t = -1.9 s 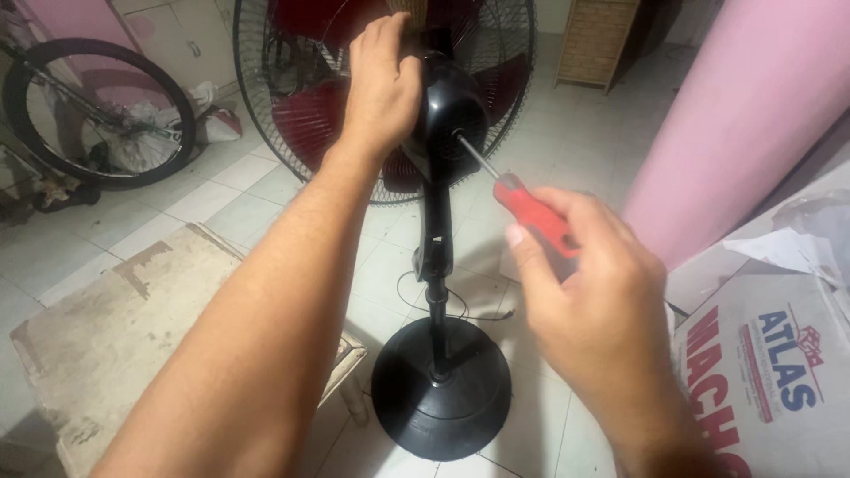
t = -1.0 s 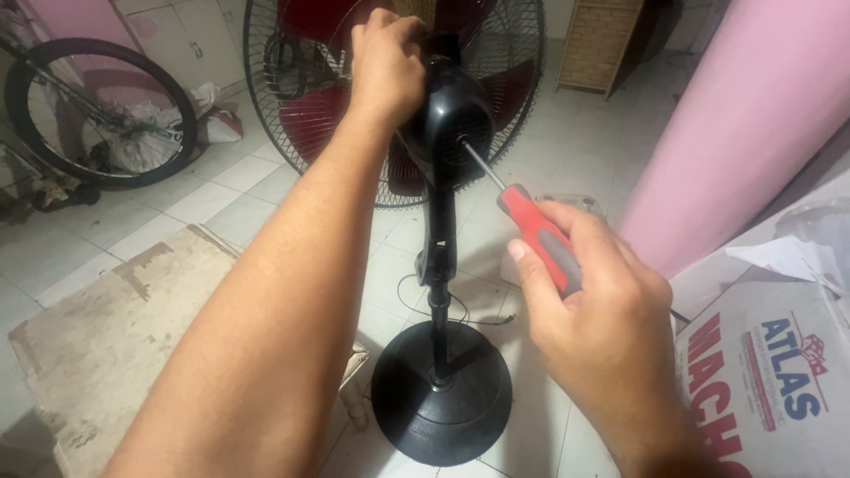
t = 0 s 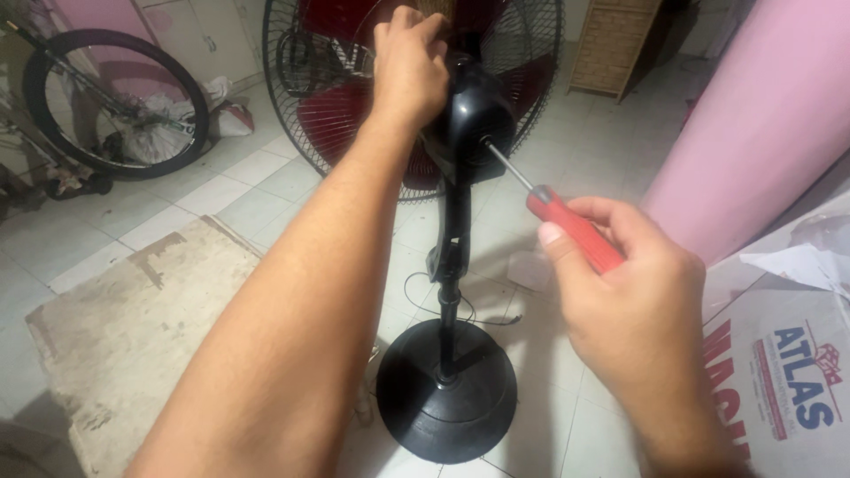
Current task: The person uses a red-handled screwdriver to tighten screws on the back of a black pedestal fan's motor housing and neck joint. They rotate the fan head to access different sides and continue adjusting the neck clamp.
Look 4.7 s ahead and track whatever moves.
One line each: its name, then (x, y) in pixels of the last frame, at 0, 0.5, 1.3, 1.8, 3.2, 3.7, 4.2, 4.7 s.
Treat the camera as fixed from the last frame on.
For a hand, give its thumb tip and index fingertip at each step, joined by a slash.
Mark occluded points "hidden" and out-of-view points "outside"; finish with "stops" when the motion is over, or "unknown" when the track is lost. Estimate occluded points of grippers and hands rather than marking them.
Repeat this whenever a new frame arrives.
red-handled screwdriver: (552, 208) (552, 197) (563, 189) (565, 193) (554, 199) (556, 202) stops
right hand: (550, 229)/(568, 211) (560, 237)/(568, 194) (572, 240)/(585, 183) (566, 229)/(593, 190) (567, 248)/(577, 193) (574, 264)/(576, 194) (577, 257)/(587, 212) (568, 244)/(582, 191)

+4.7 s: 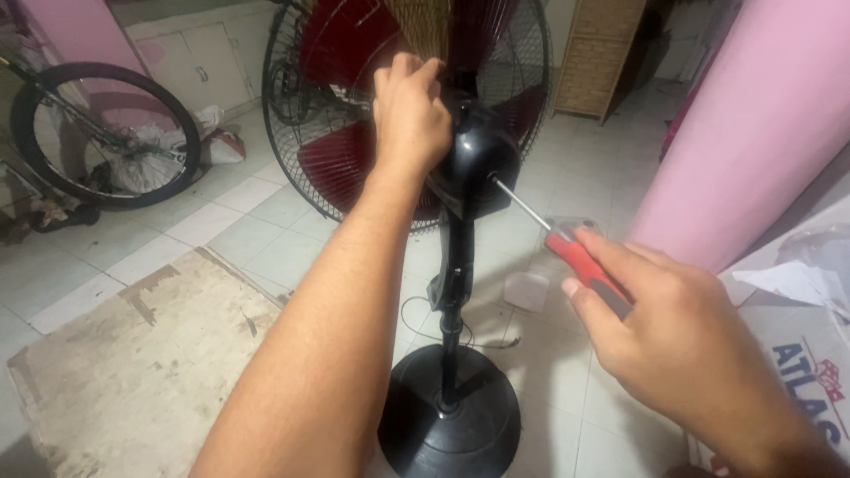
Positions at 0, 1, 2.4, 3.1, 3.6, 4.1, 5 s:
right hand: (573, 286)/(583, 232) (569, 268)/(574, 241) (587, 296)/(563, 235) (582, 261)/(580, 228) (594, 284)/(577, 229) (558, 276)/(569, 222) (579, 292)/(571, 229)

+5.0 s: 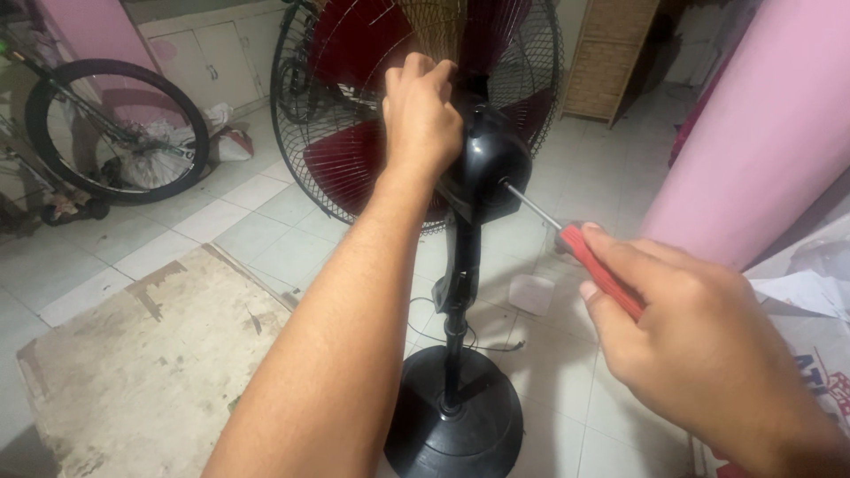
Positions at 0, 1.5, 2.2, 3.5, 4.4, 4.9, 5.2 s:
red-handled screwdriver: (574, 242) (575, 237) (586, 231) (662, 234) (536, 314) (397, 307) (281, 366)
left hand: (440, 100)/(455, 68) (441, 95)/(454, 64) (439, 100)/(452, 66) (491, 172)/(447, 86) (407, 224)/(403, 219) (384, 277)/(401, 284) (289, 303)/(292, 305)
right hand: (595, 294)/(588, 230) (591, 279)/(584, 234) (601, 266)/(605, 239) (624, 273)/(635, 236) (542, 331)/(542, 303) (416, 341)/(419, 304) (455, 270)/(533, 205)

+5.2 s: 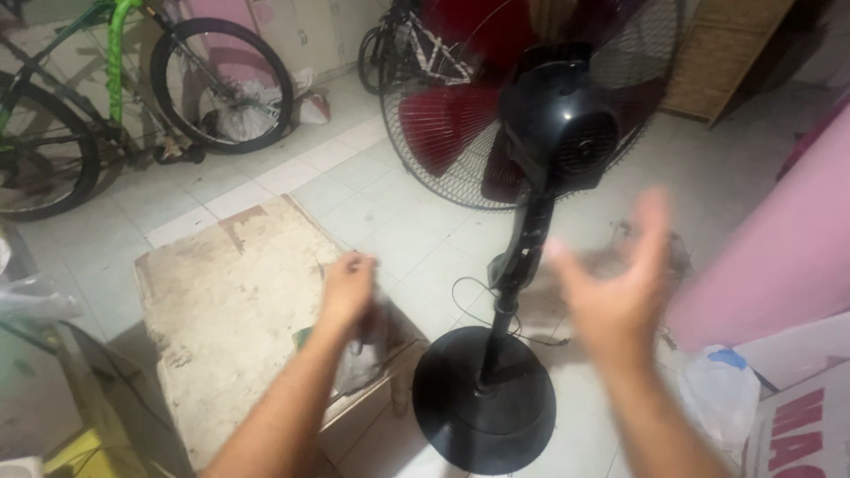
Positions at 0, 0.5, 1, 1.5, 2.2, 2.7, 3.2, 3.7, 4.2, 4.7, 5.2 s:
red-handled screwdriver: (363, 312) (273, 322) (331, 300) (350, 314) (340, 318) stops
black pedestal fan with red blades: (542, 179) (542, 179) (542, 179) (542, 179) (542, 179) (541, 182) (544, 184) (545, 175) (534, 193) (543, 191) (581, 188)
left hand: (371, 259)/(372, 262) (282, 320)/(272, 324) (335, 285)/(332, 288) (356, 318)/(344, 315) (425, 249)/(427, 229) (559, 15)/(553, 56) (558, 29)/(558, 62) (543, 54)/(533, 36) (562, 214)/(549, 182) (576, 190)/(559, 171) (584, 186)/(574, 172)
right hand: (551, 247)/(649, 191) (538, 179)/(615, 123) (381, 337)/(395, 304) (358, 348)/(365, 345) (541, 251)/(585, 234) (536, 171)/(621, 101) (535, 174)/(627, 105) (542, 247)/(559, 209) (527, 247)/(527, 218) (528, 233)/(543, 215) (549, 224)/(562, 202)

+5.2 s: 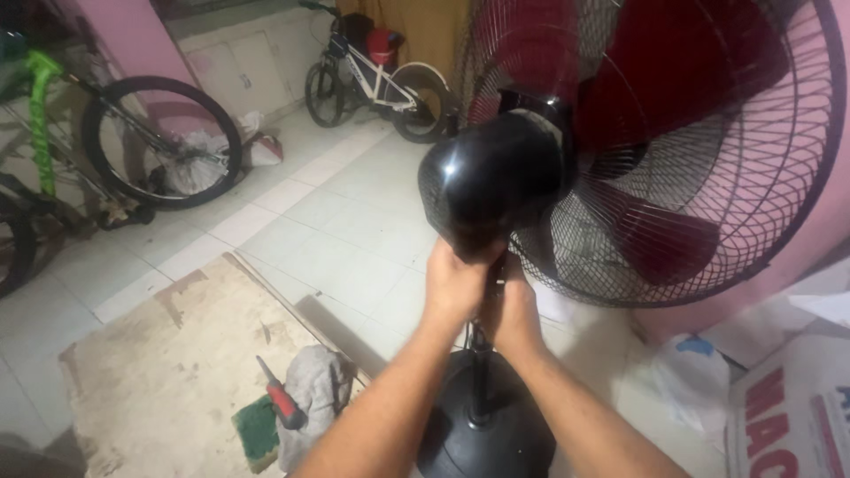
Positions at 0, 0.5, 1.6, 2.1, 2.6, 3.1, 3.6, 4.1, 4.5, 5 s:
black pedestal fan with red blades: (511, 232) (530, 232) (515, 237) (503, 247) (523, 239) (523, 241) (512, 238) (501, 244) (521, 242) (513, 250)
left hand: (498, 246)/(488, 230) (483, 256)/(487, 237) (494, 260)/(475, 216) (473, 256)/(478, 231) (384, 264)/(369, 279) (400, 292)/(397, 303) (435, 246)/(430, 242) (461, 285)/(470, 273) (361, 288)/(368, 271) (312, 225)/(328, 199)
right hand: (477, 281)/(489, 255) (477, 321)/(498, 283) (628, 266)/(600, 244) (601, 271)/(629, 233) (607, 276)/(654, 222) (609, 294)/(691, 227) (579, 298)/(678, 229) (583, 297)/(656, 234) (588, 295)/(671, 232) (691, 190)/(712, 139)

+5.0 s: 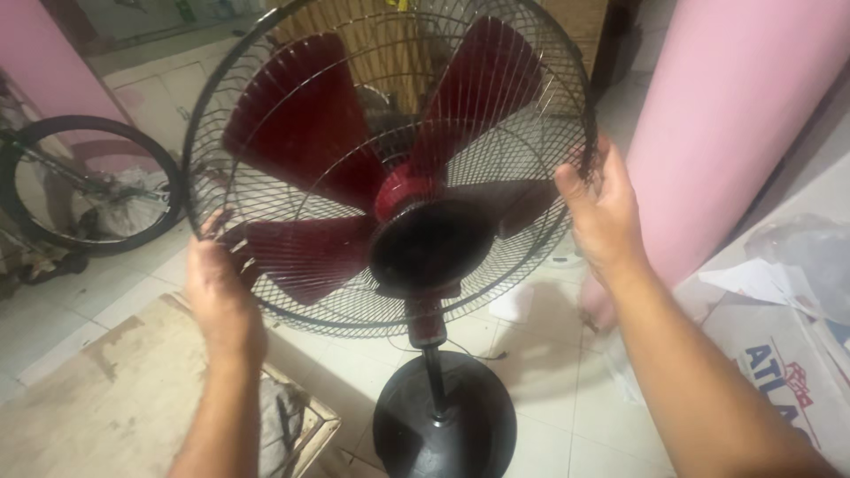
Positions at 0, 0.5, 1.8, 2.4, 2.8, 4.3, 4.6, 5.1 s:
left hand: (201, 242)/(228, 215) (201, 225)/(246, 221) (198, 236)/(238, 207) (208, 195)/(234, 177) (195, 161)/(237, 166) (159, 214)/(237, 194) (160, 185)/(206, 151) (202, 168)/(229, 143)
right hand: (562, 171)/(585, 126) (550, 150)/(566, 137) (593, 141)/(558, 138) (590, 125)/(555, 135) (579, 97)/(549, 121) (616, 134)/(569, 138) (622, 108)/(571, 118) (604, 104)/(580, 140)

